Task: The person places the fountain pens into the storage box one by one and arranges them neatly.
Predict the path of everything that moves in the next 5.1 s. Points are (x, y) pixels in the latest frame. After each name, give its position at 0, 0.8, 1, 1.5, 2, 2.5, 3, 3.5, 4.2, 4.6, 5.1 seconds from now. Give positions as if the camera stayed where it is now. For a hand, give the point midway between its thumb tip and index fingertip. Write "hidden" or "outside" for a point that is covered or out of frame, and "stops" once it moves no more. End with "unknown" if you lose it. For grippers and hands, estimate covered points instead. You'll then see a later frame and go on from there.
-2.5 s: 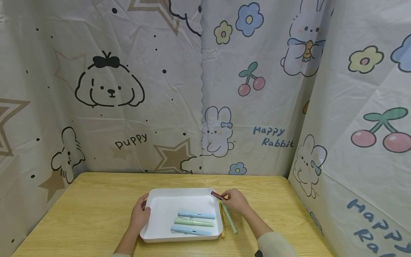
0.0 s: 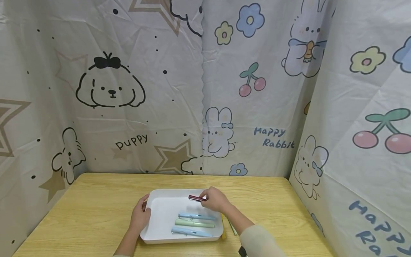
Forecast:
dark red fountain pen: (204, 201) (200, 201) (200, 202) (198, 204) (197, 206) (197, 208) stops
right hand: (201, 200) (197, 201) (196, 201) (194, 203) (193, 205) stops

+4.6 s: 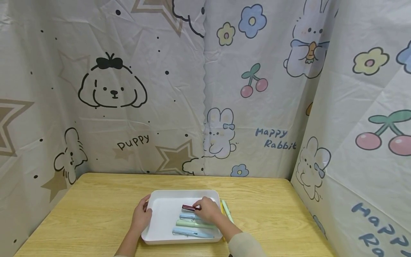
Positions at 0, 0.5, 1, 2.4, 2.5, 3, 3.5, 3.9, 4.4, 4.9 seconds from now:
right hand: (194, 208) (194, 208) (194, 208) (195, 203) (195, 203) (197, 199) (202, 196) (206, 194) (213, 194) (220, 195)

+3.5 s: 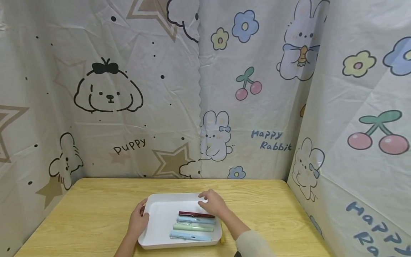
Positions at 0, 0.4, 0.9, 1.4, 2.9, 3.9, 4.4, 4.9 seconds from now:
light green fountain pen: (225, 217) (225, 217) (225, 217) (225, 217) (229, 218) (228, 205) (227, 199) (224, 196)
right hand: (199, 198) (203, 197) (210, 196) (217, 198) (223, 210) (226, 204) (224, 199) (220, 197)

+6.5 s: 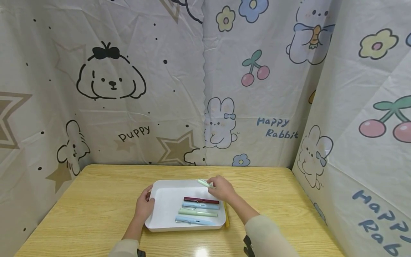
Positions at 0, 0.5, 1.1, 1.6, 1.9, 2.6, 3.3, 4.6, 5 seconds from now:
light green fountain pen: (211, 187) (208, 188) (204, 188) (202, 190) (201, 191) (201, 192) stops
right hand: (208, 185) (204, 185) (200, 187) (198, 188) (197, 189) (197, 191) stops

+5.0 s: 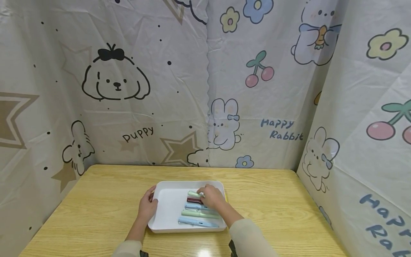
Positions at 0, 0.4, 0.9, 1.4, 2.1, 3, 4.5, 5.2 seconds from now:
right hand: (199, 194) (199, 194) (198, 194) (198, 195) (200, 192) (206, 185) (225, 187) (226, 194)

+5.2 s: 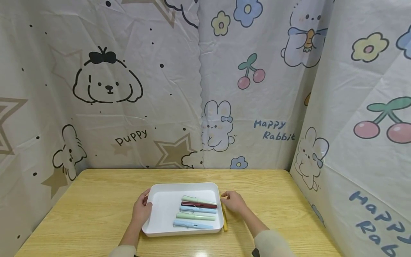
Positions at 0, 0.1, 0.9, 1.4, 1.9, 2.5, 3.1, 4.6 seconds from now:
yellow fountain pen: (224, 213) (224, 213) (224, 213) (225, 213) (226, 206) (229, 202) (229, 198) (219, 193)

